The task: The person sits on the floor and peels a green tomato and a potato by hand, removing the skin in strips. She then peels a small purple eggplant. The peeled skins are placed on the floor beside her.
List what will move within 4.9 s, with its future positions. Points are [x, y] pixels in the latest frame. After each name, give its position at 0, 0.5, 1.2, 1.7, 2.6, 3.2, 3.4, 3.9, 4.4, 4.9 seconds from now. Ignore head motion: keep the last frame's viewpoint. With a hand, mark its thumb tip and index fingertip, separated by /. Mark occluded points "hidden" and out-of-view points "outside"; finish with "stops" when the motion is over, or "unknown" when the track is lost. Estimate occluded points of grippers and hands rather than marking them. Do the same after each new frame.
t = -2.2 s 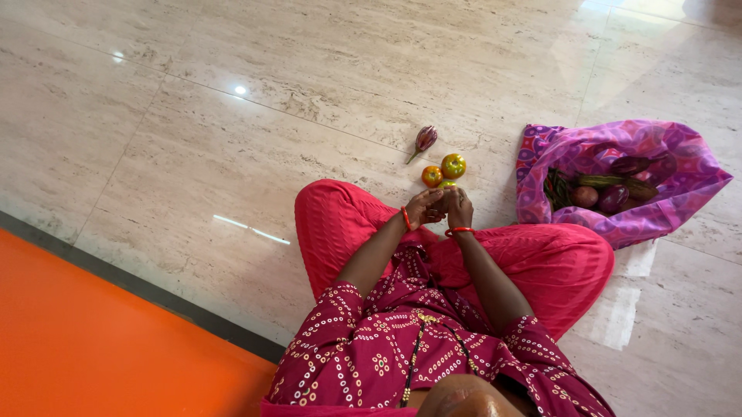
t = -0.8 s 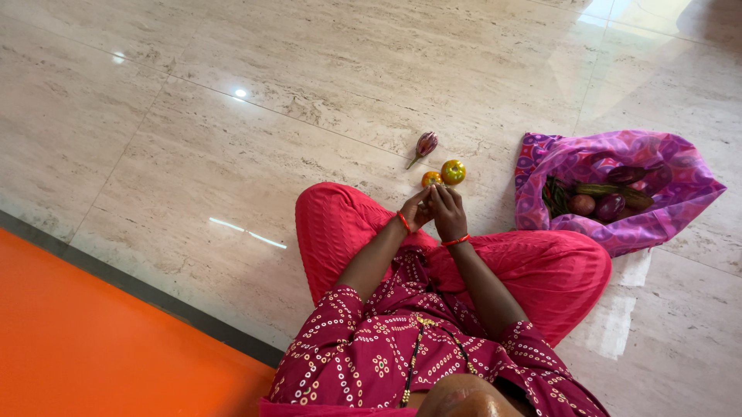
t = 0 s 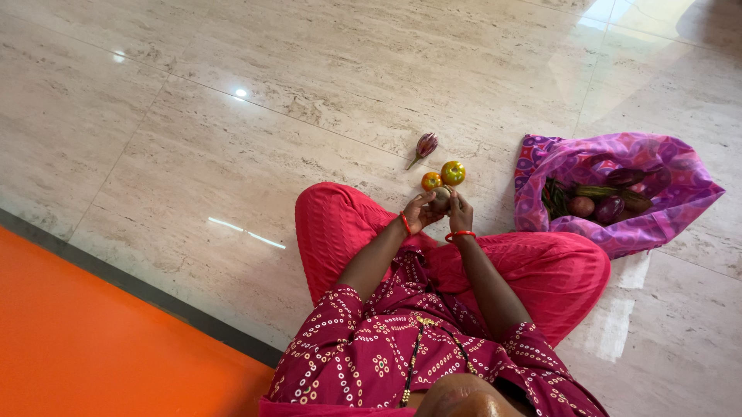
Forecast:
left hand: [433, 191]/[439, 191] [431, 186]/[424, 187] [442, 202]/[437, 193] [442, 197]/[426, 189] [439, 196]/[437, 194] [427, 186]/[431, 198] [436, 190]/[434, 199] [432, 190]/[426, 192] [433, 188]/[426, 195] [436, 193]/[436, 192]
right hand: [452, 189]/[445, 184] [440, 205]/[434, 187] [451, 203]/[446, 186] [447, 206]/[447, 189] [447, 209]/[445, 194] [437, 205]/[432, 189] [445, 207]/[436, 189] [442, 206]/[443, 196] [444, 211]/[438, 189] [445, 208]/[442, 201]

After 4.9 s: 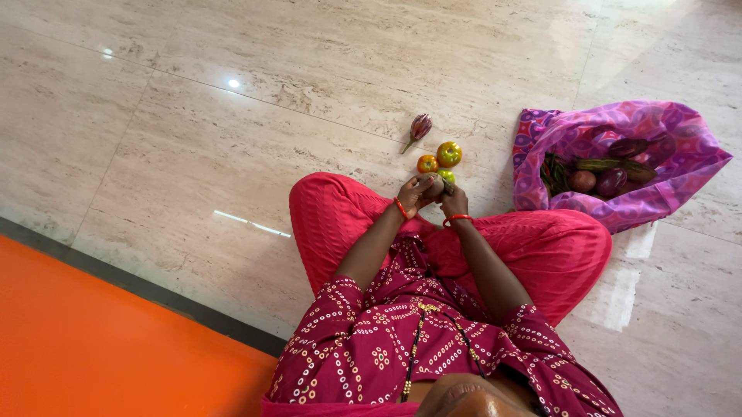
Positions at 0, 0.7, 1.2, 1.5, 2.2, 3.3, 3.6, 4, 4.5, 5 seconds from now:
left hand: [433, 176]/[433, 174] [433, 175]/[426, 176] [431, 173]/[426, 170] [428, 172]/[428, 167] [433, 174]/[435, 172] [436, 175]/[431, 180] [435, 179]/[434, 177] [433, 177]/[424, 173] [431, 175]/[430, 179] [430, 172]/[413, 175]

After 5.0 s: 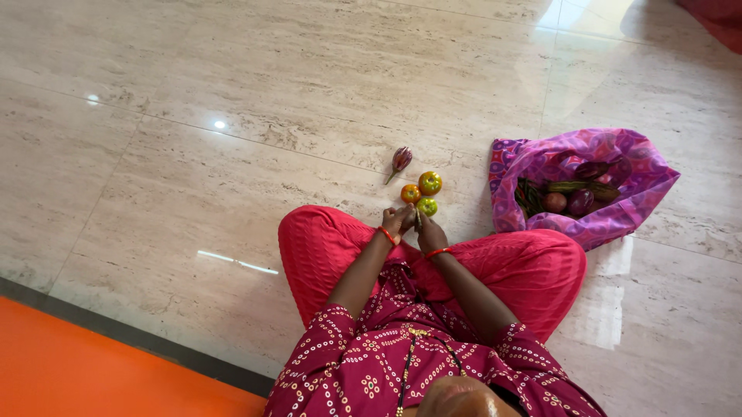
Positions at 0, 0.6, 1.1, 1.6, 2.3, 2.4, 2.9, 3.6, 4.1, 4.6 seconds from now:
left hand: [413, 200]/[397, 204] [413, 203]/[408, 210] [398, 195]/[409, 199] [422, 207]/[415, 205] [406, 200]/[396, 206] [408, 204]/[399, 209] [415, 215]/[404, 206] [416, 211]/[401, 205] [421, 215]/[410, 208] [416, 220]/[408, 214]

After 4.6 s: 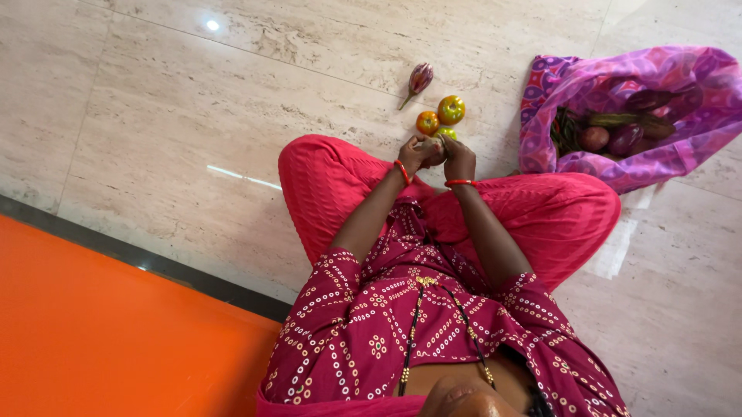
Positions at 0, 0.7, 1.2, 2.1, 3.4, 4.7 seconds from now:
round brown potato: [432, 151] [467, 69] [475, 70] [478, 56] stops
small purple eggplant: [625, 139] [625, 139] [625, 139] [648, 146] [464, 162] [422, 147]
small dark green scrub pad: [444, 145] [525, 147] [497, 142] [693, 135] [469, 151] hidden
left hand: [439, 144]/[431, 136] [471, 85]/[461, 55] [474, 84]/[467, 55] [444, 121]/[450, 108] [456, 139]/[469, 139] [408, 113]/[430, 115]
right hand: [448, 151]/[441, 134] [528, 151]/[522, 127] [498, 147]/[493, 128] [704, 141]/[694, 133] [462, 164]/[470, 154] [429, 155]/[420, 136]

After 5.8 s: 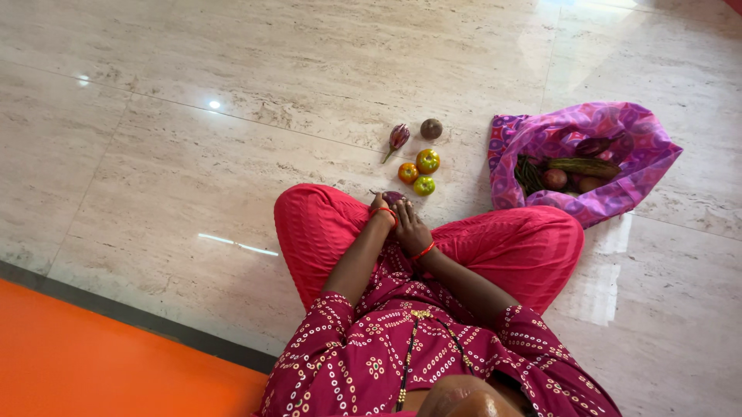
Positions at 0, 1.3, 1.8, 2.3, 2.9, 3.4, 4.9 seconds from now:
small purple eggplant: [393, 202] [407, 203] [411, 195] [418, 202] stops
small dark green scrub pad: hidden [411, 188] [426, 194] [428, 199] hidden hidden [421, 207]
left hand: [376, 187]/[393, 196] [404, 188]/[404, 187] [399, 186]/[402, 184] [412, 192]/[416, 188] [410, 196]/[413, 188] [405, 186]/[410, 184] [410, 187]/[406, 188]
right hand: [399, 223]/[396, 205] [418, 203]/[414, 185] [428, 202]/[424, 183] [427, 207]/[425, 198] [426, 212]/[419, 187] [415, 217]/[414, 216] [418, 210]/[419, 210]

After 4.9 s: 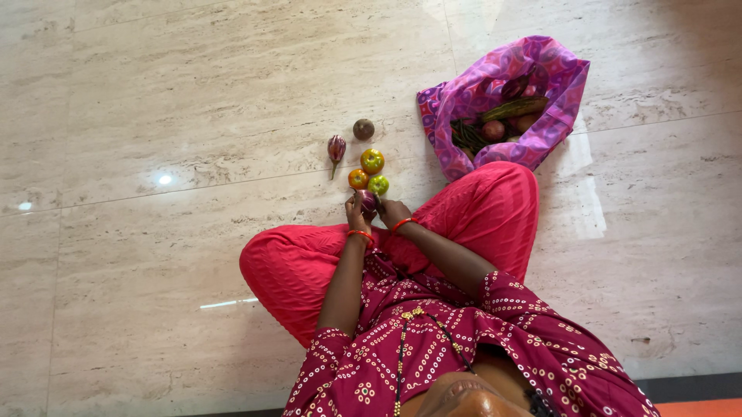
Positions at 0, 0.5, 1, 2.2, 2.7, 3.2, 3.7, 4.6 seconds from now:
small purple eggplant: [369, 203] [370, 203] [365, 198] [364, 201] [360, 205] [362, 206] [338, 203] [363, 210]
small dark green scrub pad: [378, 202] [372, 186] [381, 195] [369, 192] [381, 196] [363, 196] [356, 211] [367, 198]
left hand: [358, 188]/[357, 190] [372, 193]/[361, 187] [346, 190]/[364, 187] [353, 193]/[359, 187] [353, 197]/[352, 190] [348, 190]/[355, 192] [320, 203]/[331, 197] [349, 191]/[357, 196]
right hand: [377, 206]/[378, 205] [381, 192]/[375, 180] [386, 200]/[374, 190] [383, 203]/[367, 186] [379, 201]/[381, 192] [372, 206]/[357, 190] [367, 221]/[348, 208] [373, 202]/[361, 187]

